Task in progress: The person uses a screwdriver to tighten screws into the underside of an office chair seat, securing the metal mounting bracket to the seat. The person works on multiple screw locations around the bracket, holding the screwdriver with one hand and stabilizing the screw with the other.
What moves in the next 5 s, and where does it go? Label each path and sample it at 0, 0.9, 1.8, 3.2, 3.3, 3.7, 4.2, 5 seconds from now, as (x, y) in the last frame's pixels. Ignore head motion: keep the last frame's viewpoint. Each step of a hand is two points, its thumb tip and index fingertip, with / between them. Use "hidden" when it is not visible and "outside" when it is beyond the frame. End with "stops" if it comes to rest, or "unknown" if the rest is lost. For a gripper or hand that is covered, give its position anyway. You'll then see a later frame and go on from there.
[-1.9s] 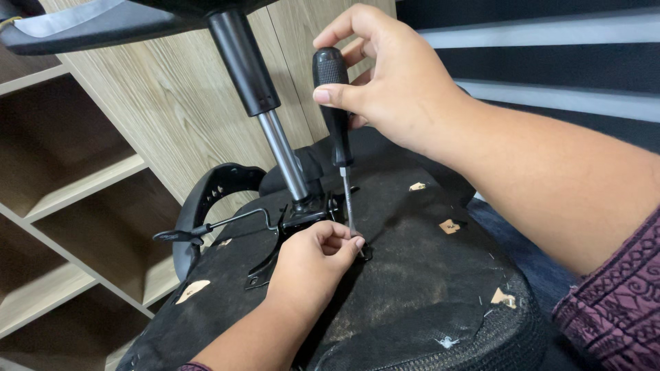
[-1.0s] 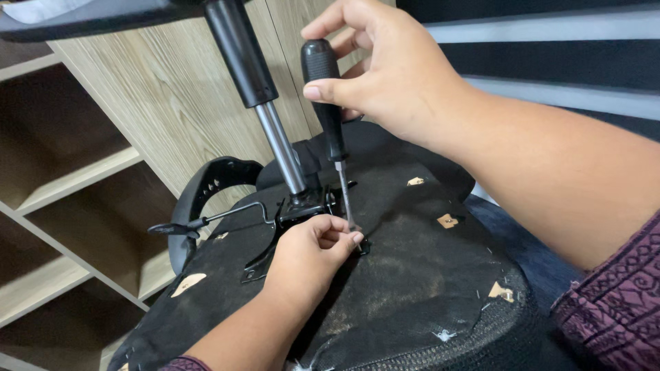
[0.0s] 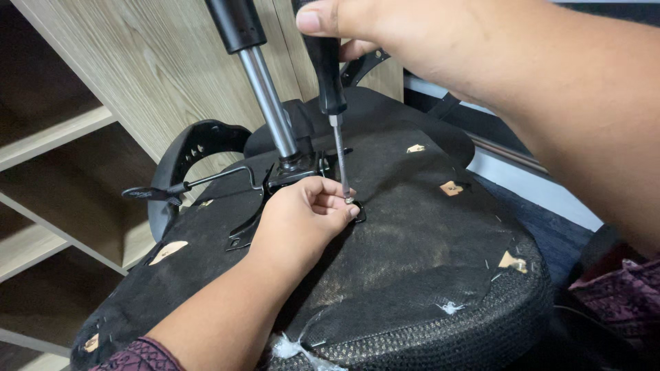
black-handled screwdriver: (328, 78) (322, 82) (301, 85) (306, 92) (306, 94) (310, 93) (315, 86) (318, 95)
small metal screw: (350, 202) (349, 203) (351, 209) (352, 216) (352, 218) (352, 221) (352, 219) (353, 215)
left hand: (353, 213)/(349, 202) (354, 210)/(353, 203) (354, 196)/(359, 195) (352, 204)/(344, 211) (353, 206)/(342, 213) (356, 200)/(340, 217) (357, 199)/(348, 212) (351, 196)/(351, 203)
right hand: (287, 18)/(316, 19) (307, 3)/(311, 2) (258, 8)/outside (258, 3)/outside (259, 14)/outside outside outside (257, 21)/outside

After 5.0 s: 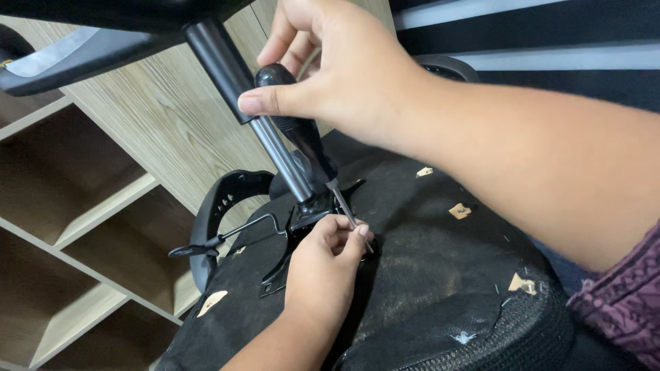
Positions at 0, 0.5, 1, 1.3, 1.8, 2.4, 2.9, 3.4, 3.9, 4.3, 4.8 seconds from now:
black-handled screwdriver: (312, 150) (307, 149) (305, 156) (307, 155) (317, 167) (308, 144) (316, 143) (315, 140) (313, 141) (305, 146) (296, 152)
left hand: (364, 228)/(367, 234) (367, 229)/(369, 236) (370, 229)/(367, 240) (369, 235)/(366, 228) (384, 247)/(375, 251) (370, 243)/(365, 242) (373, 239)/(366, 238) (368, 241)/(368, 237) (368, 241)/(370, 239) (367, 233)/(365, 241) (371, 232)/(366, 246)
right hand: (250, 104)/(268, 68) (251, 85)/(255, 76) (245, 95)/(222, 80) (259, 117)/(263, 89) (247, 129)/(259, 99) (281, 119)/(251, 65) (291, 118)/(263, 61) (290, 112)/(264, 58) (290, 111)/(258, 59) (282, 116)/(233, 70) (270, 130)/(220, 79)

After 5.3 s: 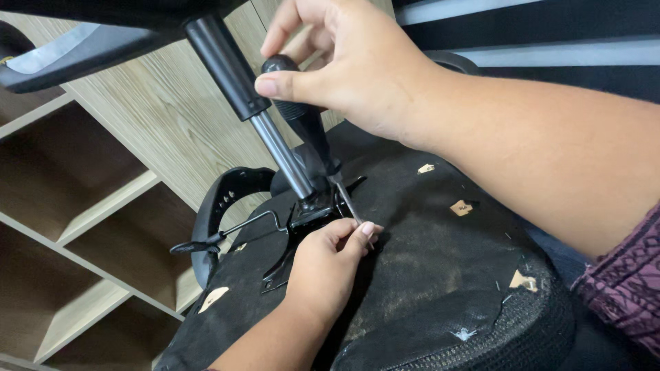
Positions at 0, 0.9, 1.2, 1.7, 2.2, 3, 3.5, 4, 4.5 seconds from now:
black-handled screwdriver: (319, 142) (332, 137) (323, 145) (318, 147) (323, 140) (308, 146) (313, 149) (322, 149) (313, 152)
left hand: (373, 227)/(379, 235) (371, 233)/(367, 226) (370, 230)/(364, 236) (373, 230)/(368, 243) (367, 228)/(372, 232) (371, 226)/(372, 230) (371, 229)/(375, 232) (378, 231)/(374, 237) (372, 233)/(367, 228)
right hand: (265, 86)/(271, 57) (280, 79)/(289, 74) (267, 67)/(259, 63) (275, 99)/(261, 68) (282, 108)/(286, 65) (264, 90)/(255, 67) (275, 110)/(269, 78) (275, 93)/(277, 71) (272, 84)/(268, 74)

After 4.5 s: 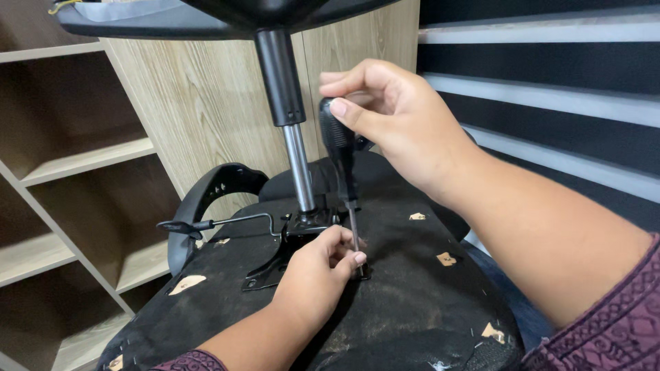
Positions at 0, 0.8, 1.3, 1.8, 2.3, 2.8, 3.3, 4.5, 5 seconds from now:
right hand: (331, 108)/(327, 98) (336, 104)/(334, 90) (320, 121)/(320, 100) (333, 114)/(338, 93) (333, 118)/(342, 97) (333, 120)/(338, 98) (343, 99)/(341, 96) (324, 129)/(338, 106) (339, 111)/(334, 95)

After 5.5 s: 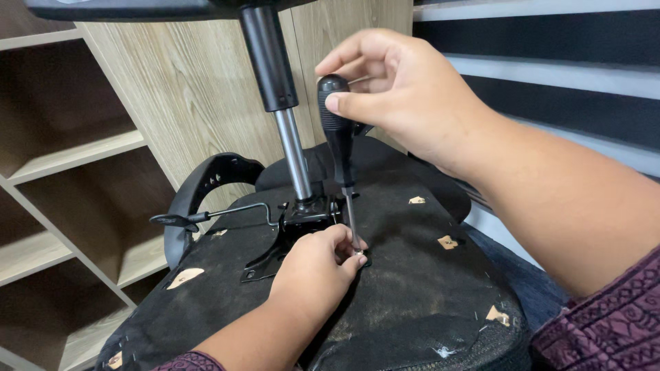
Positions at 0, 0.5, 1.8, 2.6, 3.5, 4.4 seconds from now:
right hand: (329, 103)/(320, 76) (315, 108)/(326, 85) (338, 94)/(324, 81) (338, 89)/(335, 83) (319, 91)/(336, 81) (347, 71)/(356, 69)

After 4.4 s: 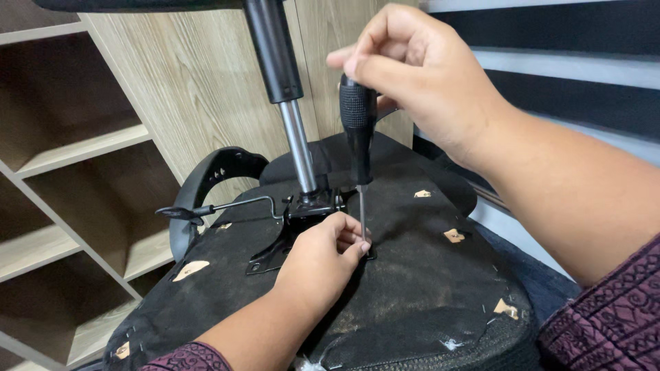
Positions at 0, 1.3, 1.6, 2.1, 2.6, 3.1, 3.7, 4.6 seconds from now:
right hand: (351, 63)/(361, 60) (341, 97)/(344, 76) (339, 84)/(336, 71) (340, 99)/(345, 70) (333, 91)/(346, 76) (352, 90)/(347, 79) (329, 94)/(349, 76) (344, 77)/(349, 77)

